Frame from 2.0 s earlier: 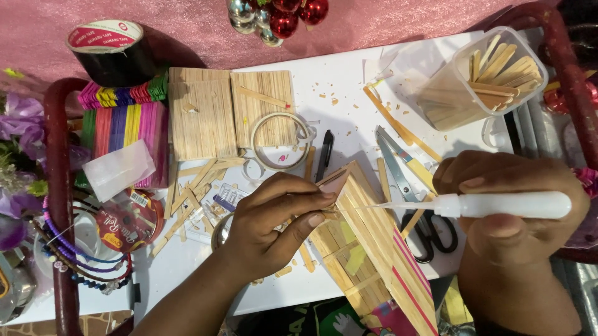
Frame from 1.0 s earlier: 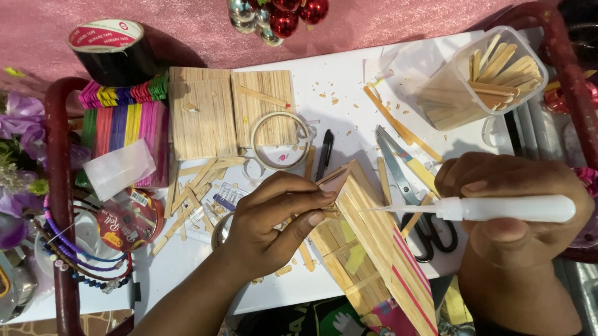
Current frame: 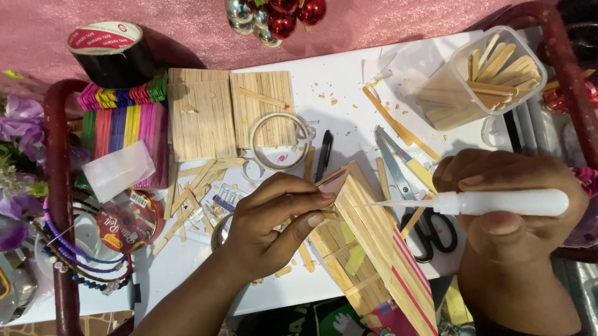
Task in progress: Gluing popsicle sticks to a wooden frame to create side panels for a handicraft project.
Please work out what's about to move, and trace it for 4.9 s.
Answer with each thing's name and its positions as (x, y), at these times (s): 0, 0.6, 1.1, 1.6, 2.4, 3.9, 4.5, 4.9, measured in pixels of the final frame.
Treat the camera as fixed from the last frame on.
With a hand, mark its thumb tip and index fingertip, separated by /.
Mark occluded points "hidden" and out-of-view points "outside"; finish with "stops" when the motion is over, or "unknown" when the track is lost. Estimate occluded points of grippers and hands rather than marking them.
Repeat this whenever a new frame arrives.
popsicle stick roof frame: (372, 250) (371, 249) (364, 246) (337, 233) (329, 232) (328, 245) (349, 259) (338, 270)
white glue bottle: (497, 203) (502, 204) (531, 138) (491, 122) (489, 116) (472, 103) (459, 104) (402, 116)
left hand: (316, 214)/(327, 198) (315, 213)/(326, 196) (308, 251)/(332, 235) (289, 282)/(326, 279) (280, 280)/(314, 280) (291, 227)/(316, 213) (321, 232)/(324, 213) (307, 215)/(309, 206)
right hand: (496, 219)/(471, 179) (501, 221)/(477, 183) (559, 150)/(522, 130) (513, 133)/(511, 142) (508, 129)/(504, 136) (507, 98)/(472, 120) (476, 105)/(460, 112) (405, 119)/(407, 109)

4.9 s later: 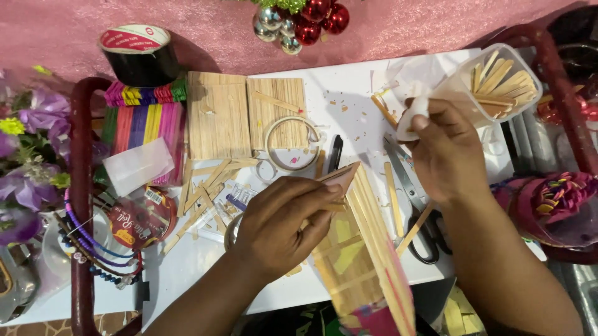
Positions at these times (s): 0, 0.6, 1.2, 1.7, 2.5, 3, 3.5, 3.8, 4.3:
popsicle stick roof frame: (360, 252) (316, 272) (333, 263) (309, 231) (292, 237) (296, 229) (303, 213) (309, 218) (354, 214)
white glue bottle: (413, 117) (346, 93) (343, 91) (334, 126) (340, 117) (321, 97) (333, 112) (333, 112) hidden
plain popsicle stick: (393, 199) (393, 199) (393, 199) (393, 199) (393, 199) (393, 199) (380, 224) (423, 205) outside
left hand: (328, 202)/(333, 192) (321, 202)/(314, 198) (306, 194)/(300, 175) (260, 171)/(253, 157) (252, 182)/(242, 165) (250, 170)/(241, 152) (253, 151)/(239, 137) (270, 148)/(264, 135) (344, 130)/(349, 115)
right hand: (416, 119)/(417, 111) (341, 102)/(356, 91) (334, 105)/(343, 87) (380, 156)/(370, 148) (362, 115)/(339, 103) (335, 104)/(338, 94) (392, 204)/(378, 201) (431, 185)/(430, 177) (413, 287)/(407, 273)

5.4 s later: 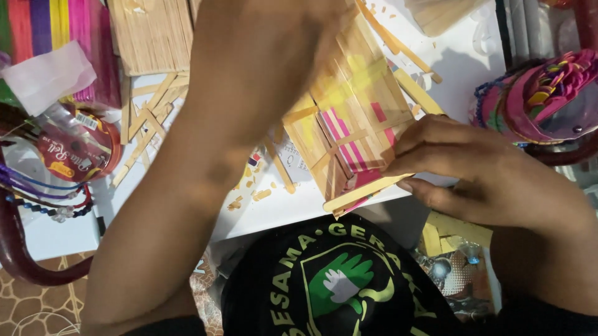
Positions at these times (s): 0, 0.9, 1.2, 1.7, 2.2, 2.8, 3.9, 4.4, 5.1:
popsicle stick roof frame: (346, 107) (331, 90) (338, 87) (338, 84) (342, 90) (342, 89) (350, 92) (337, 96) (334, 89)
plain popsicle stick: (366, 190) (403, 181) (417, 177) (390, 176) (379, 177) (379, 176) (358, 174) (365, 170) (389, 167)
left hand: (277, 16)/(299, 38) (353, 209)/(344, 213) (357, 210)/(349, 210) (343, 199)/(340, 202) (340, 196)/(334, 190) (345, 193)/(340, 197) (344, 199)/(331, 191) (337, 201)/(324, 203) (339, 200)/(338, 195)
right hand: (411, 189)/(387, 175) (424, 175)/(413, 163) (426, 170)/(420, 158) (417, 179)/(404, 172) (396, 191)/(389, 167) (389, 195)/(388, 175) (377, 191)/(381, 188) (394, 197)/(401, 178) (396, 206)/(409, 176)

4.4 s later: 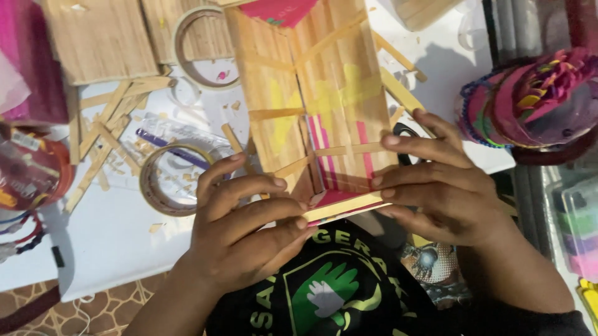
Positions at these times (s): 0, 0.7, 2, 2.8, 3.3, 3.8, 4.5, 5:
popsicle stick roof frame: (313, 107) (309, 99) (303, 98) (317, 110) (323, 112) (329, 110) (335, 105) (338, 111)
plain popsicle stick: (343, 206) (349, 206) (357, 204) (341, 213) (344, 211) (345, 210) (318, 221) (324, 222)
left hand: (317, 224)/(302, 229) (320, 222)/(318, 220) (337, 221)/(333, 222) (320, 224)/(306, 200) (316, 232)/(308, 204) (310, 231)/(293, 211) (329, 225)/(312, 211) (338, 234)/(308, 210)
right hand: (379, 214)/(385, 195) (381, 225)/(395, 194) (379, 222)/(386, 194) (379, 222)/(371, 196) (385, 214)/(374, 191) (386, 214)/(375, 189) (343, 221)/(334, 221) (350, 230)/(339, 224)

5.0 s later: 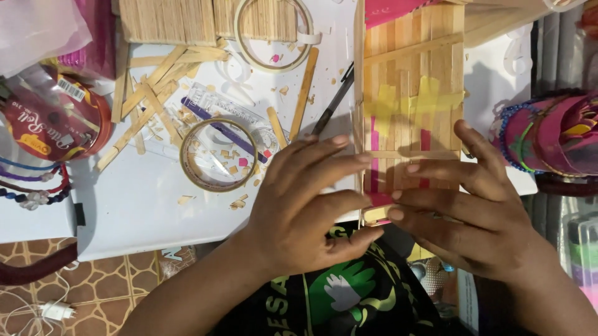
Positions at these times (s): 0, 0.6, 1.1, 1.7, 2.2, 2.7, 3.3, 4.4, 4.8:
popsicle stick roof frame: (411, 107) (392, 110) (401, 113) (405, 108) (362, 94) (354, 95) (354, 98) (391, 102) (391, 112)
plain popsicle stick: (377, 215) (377, 208) (379, 206) (387, 206) (488, 141) (466, 130) (445, 119) (336, 193) (338, 196)
left hand: (388, 229)/(366, 201) (368, 210)/(354, 213) (362, 206)/(361, 205) (363, 204)/(361, 200) (260, 165)/(244, 143) (251, 169)/(232, 154) (260, 181)/(248, 163) (298, 191)/(295, 173) (298, 192)/(304, 173)
right hand: (400, 227)/(393, 219) (390, 221)/(383, 210) (384, 226)/(380, 211) (398, 223)/(398, 209) (502, 138)/(530, 117) (443, 156)/(435, 139) (454, 125)/(449, 129) (374, 218)/(379, 207) (367, 223)/(367, 206)

